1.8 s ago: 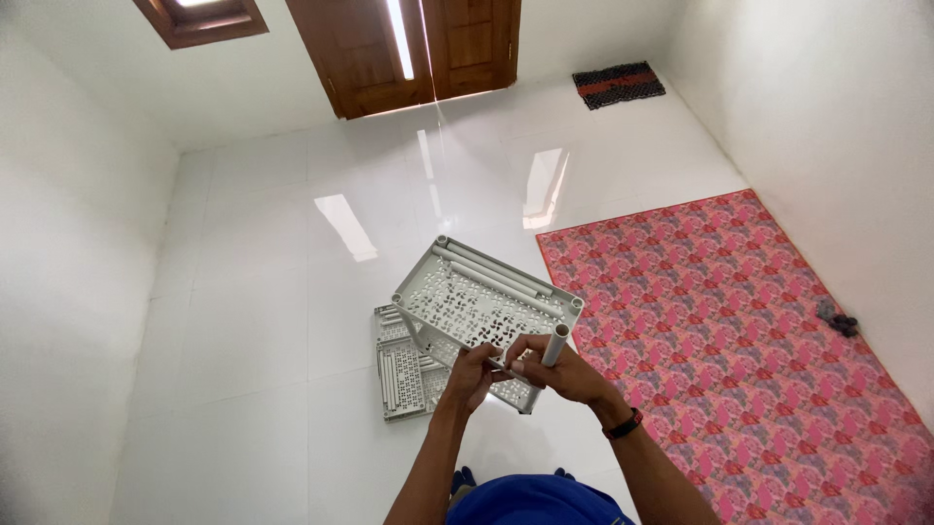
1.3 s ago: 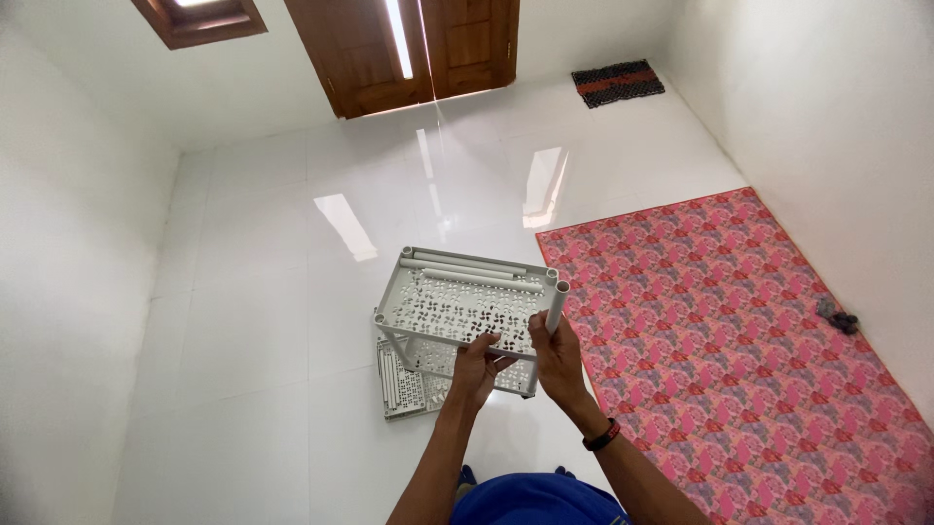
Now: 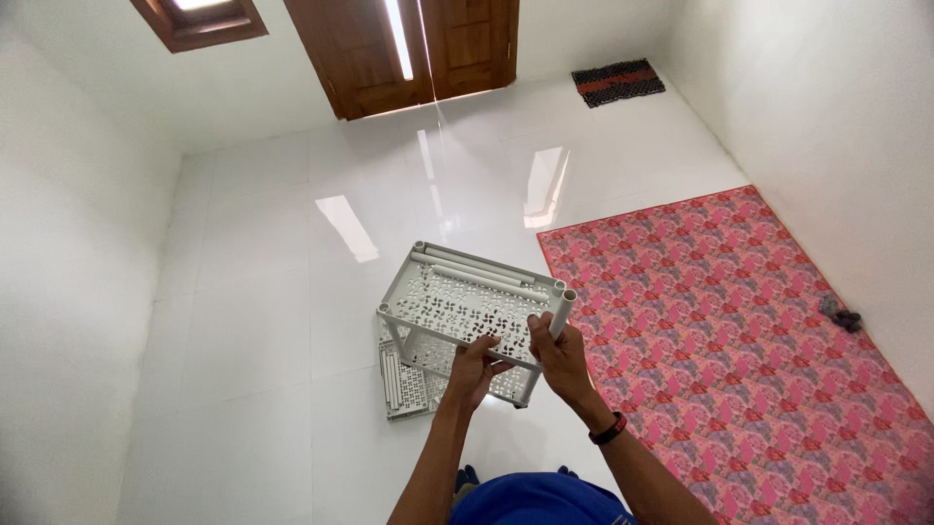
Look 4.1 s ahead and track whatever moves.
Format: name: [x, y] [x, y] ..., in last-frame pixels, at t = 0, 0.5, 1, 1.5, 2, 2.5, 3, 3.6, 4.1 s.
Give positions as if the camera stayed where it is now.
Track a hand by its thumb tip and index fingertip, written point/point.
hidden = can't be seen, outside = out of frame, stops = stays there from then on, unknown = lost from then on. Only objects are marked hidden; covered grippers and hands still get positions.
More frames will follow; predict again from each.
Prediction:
grey plastic tube: [559, 321] [552, 352] [551, 318] [552, 347] [558, 310] [554, 334] [559, 344] [552, 343] [547, 338]
left hand: [495, 339]/[499, 331] [495, 349]/[495, 351] [492, 338]/[496, 335] [493, 350]/[497, 350] [496, 336]/[498, 334] [495, 345]/[499, 342] [499, 348]/[506, 346] [496, 348]/[502, 345] [493, 345]/[498, 348]
right hand: [534, 320]/[543, 347] [514, 364]/[548, 375] [533, 325]/[527, 339] [518, 361]/[547, 378] [544, 319]/[542, 321] [526, 329]/[540, 360] [530, 344]/[547, 363] [522, 341]/[538, 366] [519, 343]/[534, 358]

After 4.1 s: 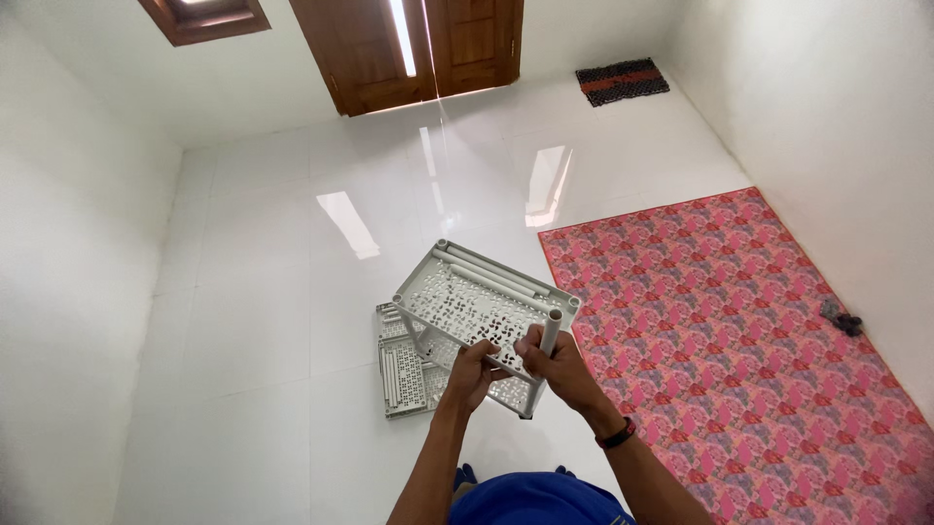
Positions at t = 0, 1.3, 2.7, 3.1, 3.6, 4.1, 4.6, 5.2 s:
grey plastic tube: [547, 340] [549, 311] [560, 326] [549, 354] [548, 311] [549, 333] [551, 342] [553, 333]
right hand: [519, 344]/[534, 360] [536, 323]/[531, 331] [541, 321]/[538, 332] [517, 352]/[533, 374] [532, 328]/[526, 332] [520, 333]/[538, 364] [515, 353]/[535, 368] [526, 330]/[537, 362]

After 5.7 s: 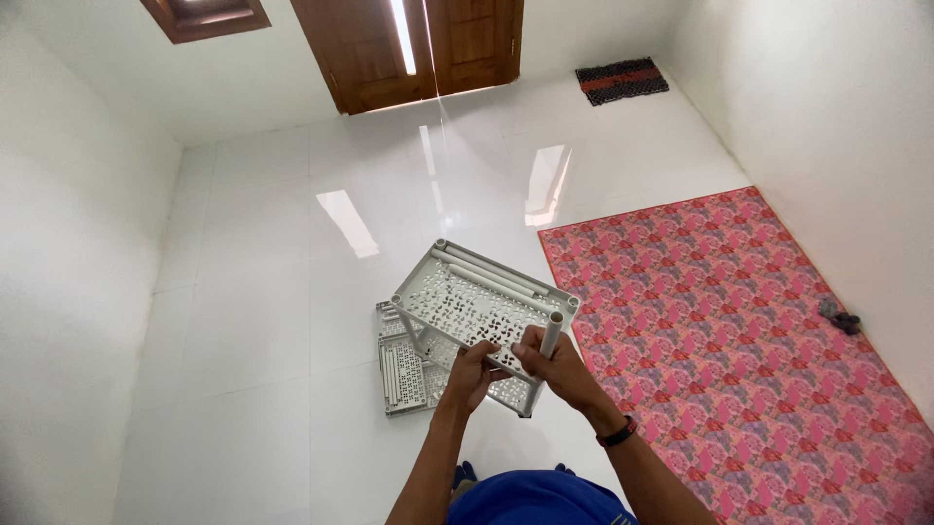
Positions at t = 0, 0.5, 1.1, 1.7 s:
right hand: [517, 347]/[532, 362] [534, 318]/[538, 346] [507, 367]/[540, 375] [526, 324]/[532, 357]

